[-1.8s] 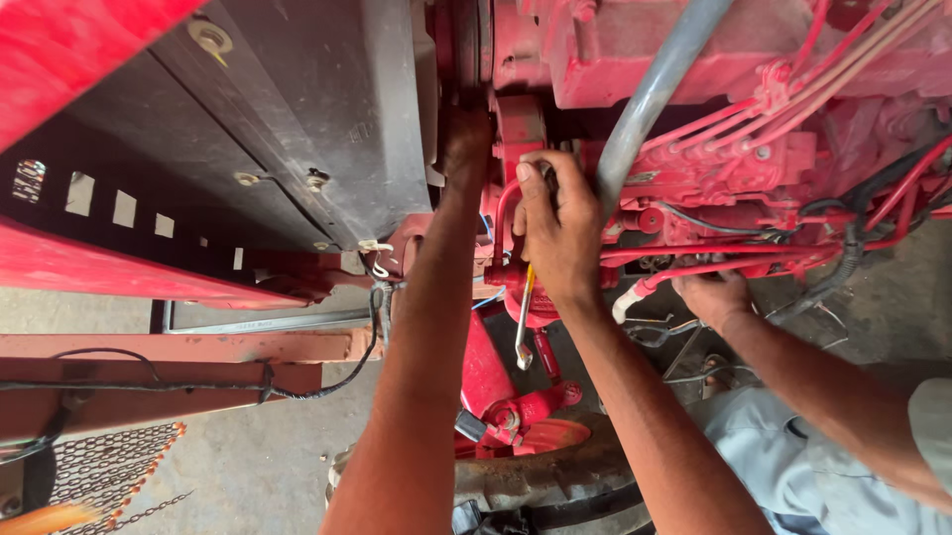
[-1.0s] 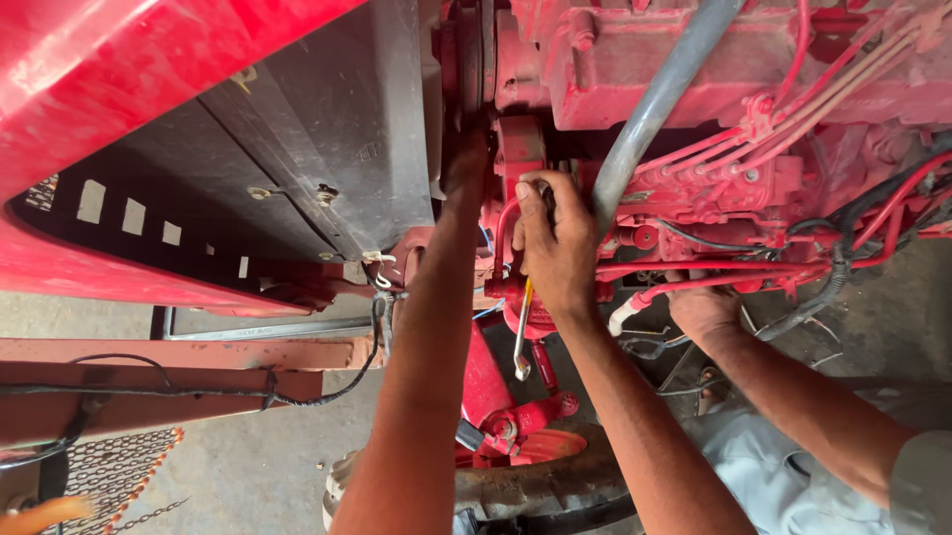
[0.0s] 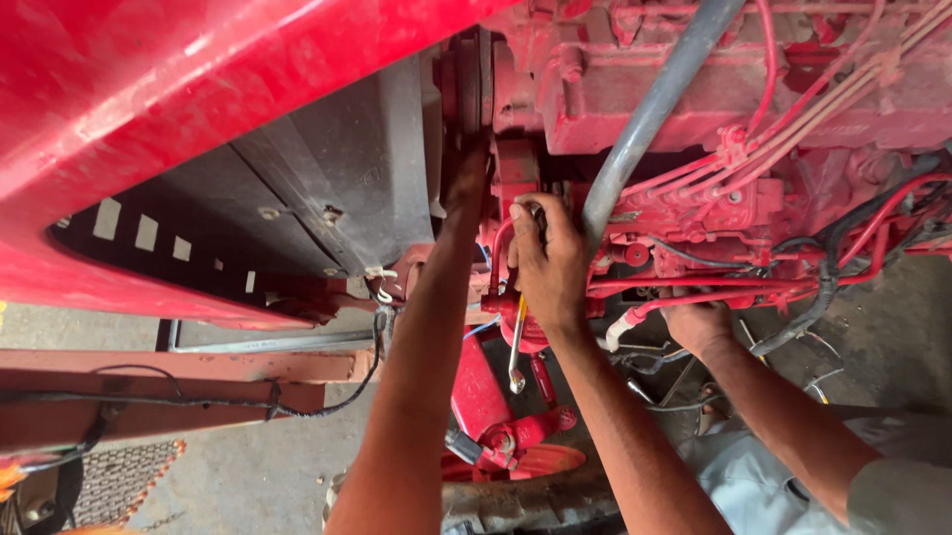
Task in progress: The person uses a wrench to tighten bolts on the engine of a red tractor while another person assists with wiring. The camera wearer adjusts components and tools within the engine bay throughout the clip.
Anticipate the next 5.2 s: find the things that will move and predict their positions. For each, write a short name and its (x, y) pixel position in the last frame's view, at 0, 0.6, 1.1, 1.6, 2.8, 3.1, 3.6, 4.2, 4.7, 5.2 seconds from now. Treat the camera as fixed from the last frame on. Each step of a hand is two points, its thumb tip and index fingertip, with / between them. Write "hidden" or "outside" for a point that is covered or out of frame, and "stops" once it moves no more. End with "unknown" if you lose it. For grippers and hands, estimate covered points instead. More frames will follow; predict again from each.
silver ring wrench with yellow band: (522, 305) (526, 305) (528, 304) (529, 302) (526, 299) (526, 302) (527, 302) (528, 300) (527, 303) (472, 380)
left hand: (485, 131)/(469, 119) (481, 133)/(470, 123) (483, 125)/(460, 118) (487, 135)/(476, 121) (483, 131)/(461, 120) (481, 135)/(462, 126) (475, 136)/(464, 130) (469, 151)/(452, 140) (467, 275)/(456, 254) (437, 363)/(461, 375)
right hand: (515, 212)/(515, 208) (517, 211)/(517, 209) (520, 210)/(518, 206) (520, 209)/(519, 208) (519, 206)/(519, 203) (519, 207)/(520, 204) (520, 204)/(520, 204) (518, 203)/(517, 203) (521, 214)/(520, 201) (527, 374)/(528, 365)

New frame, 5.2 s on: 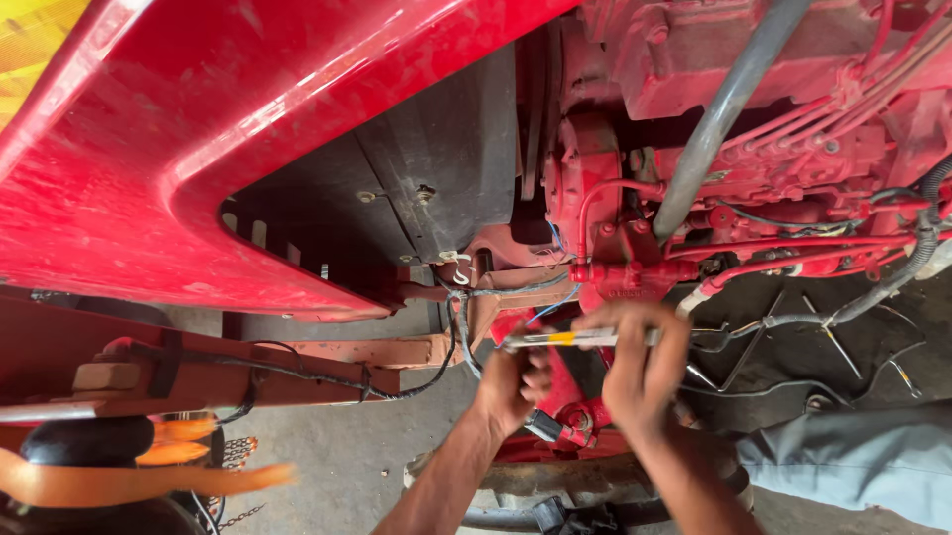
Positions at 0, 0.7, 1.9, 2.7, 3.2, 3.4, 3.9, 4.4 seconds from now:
silver ring wrench with yellow band: (562, 339) (548, 284) (551, 262) (545, 284) (540, 274) (547, 275) (549, 266) (535, 257)
left hand: (517, 331)/(541, 341) (527, 231)/(532, 234) (542, 212)/(545, 221) (549, 230)/(546, 256) (541, 225)/(540, 253) (539, 213)/(539, 246) (539, 208)/(545, 239) (535, 213)/(538, 221)
right hand: (631, 322)/(629, 315) (551, 308)/(546, 318) (746, 279)/(738, 261) (794, 266)/(752, 258) (772, 260)/(727, 257) (767, 266)/(735, 255) (794, 246)/(751, 242) (531, 276)/(525, 274)

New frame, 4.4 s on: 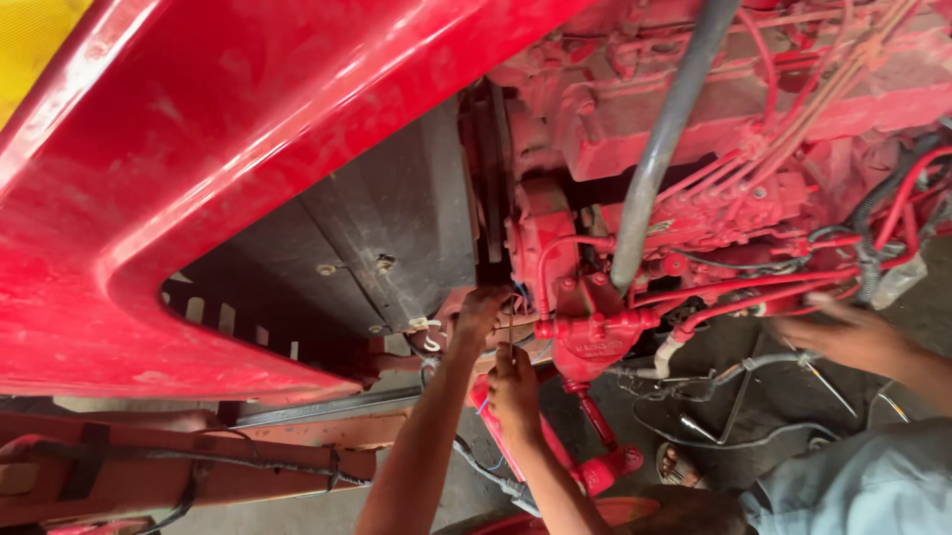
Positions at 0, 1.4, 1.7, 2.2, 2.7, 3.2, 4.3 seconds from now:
silver ring wrench with yellow band: (510, 330) (518, 334) (521, 336) (522, 335) (521, 342) stops
right hand: (507, 351)/(501, 349) (529, 350)/(515, 352) (535, 361)/(518, 362) (538, 368)/(526, 375) (533, 373)/(523, 386) (544, 381)/(534, 388) (547, 391)/(533, 398)

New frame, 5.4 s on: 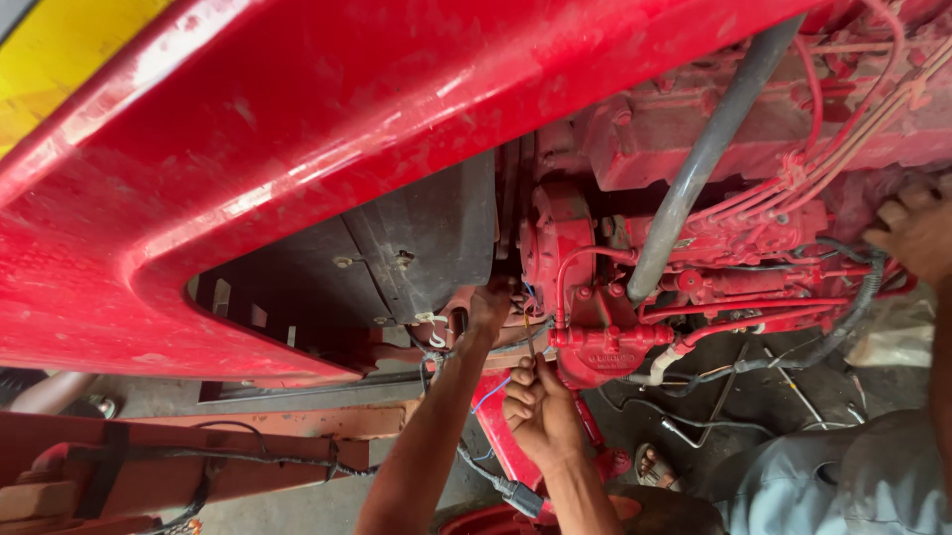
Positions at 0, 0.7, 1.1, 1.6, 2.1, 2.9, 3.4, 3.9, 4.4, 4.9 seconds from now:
silver ring wrench with yellow band: (528, 328) (530, 322) (536, 321) (528, 322) (524, 318) (533, 319) (535, 321) (531, 321) (530, 316) (532, 305)
left hand: (510, 282)/(515, 279) (522, 277)/(524, 284) (527, 274)/(531, 273) stops
right hand: (542, 356)/(531, 363) (533, 351)/(519, 358) (546, 356)/(533, 359) (545, 354)/(538, 371) (541, 346)/(533, 358) (552, 363)/(540, 374) (552, 360)/(541, 373) (548, 362)/(538, 374) (544, 353)/(534, 363) (546, 337)/(532, 343)

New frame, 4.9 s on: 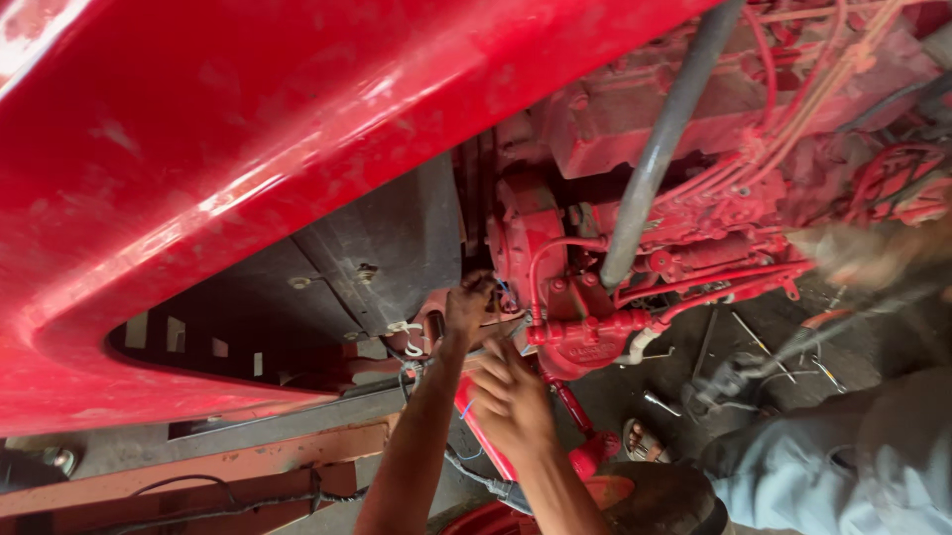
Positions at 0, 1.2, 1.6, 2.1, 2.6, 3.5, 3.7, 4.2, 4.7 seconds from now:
silver ring wrench with yellow band: (498, 317) (625, 465) (562, 361) (543, 354) stops
right hand: (516, 351)/(503, 361) (622, 432)/(629, 429) (554, 283)/(565, 297) (516, 281)/(534, 291) (524, 275)/(542, 293) stops

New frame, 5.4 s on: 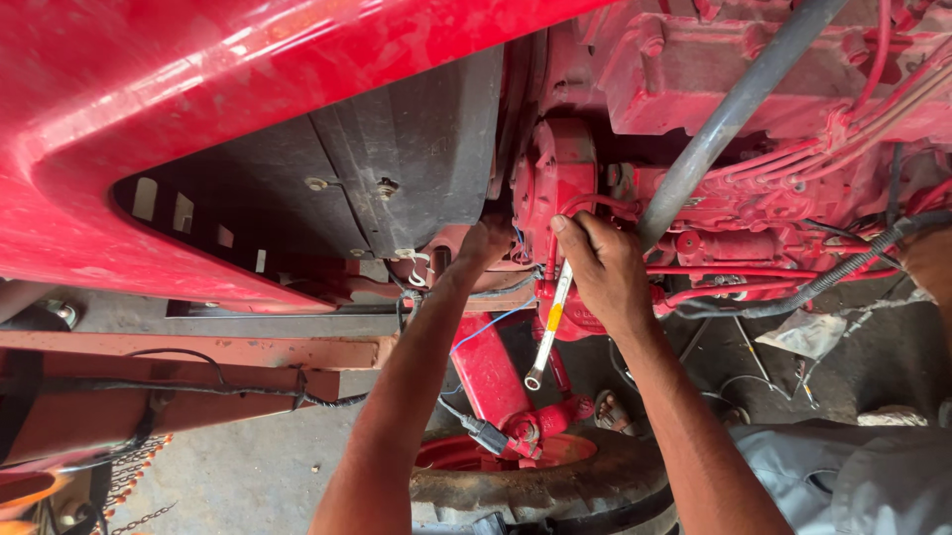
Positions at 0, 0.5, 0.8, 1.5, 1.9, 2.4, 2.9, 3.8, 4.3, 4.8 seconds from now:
silver ring wrench with yellow band: (555, 317) (556, 317) (558, 316) (562, 313) (559, 313) (566, 312) (563, 315) outside outside outside
left hand: (514, 231)/(513, 223) (512, 248)/(509, 233) (510, 238)/(511, 230) (498, 226)/(509, 223) (500, 225)/(502, 225) (510, 224)/(516, 222) (459, 276)/(463, 267) outside outside outside
right hand: (560, 222)/(571, 249) (561, 222)/(570, 247) (566, 221)/(571, 244) (568, 219)/(576, 243) (567, 216)/(573, 242) (571, 215)/(579, 242) (567, 218)/(580, 246) outside outside outside

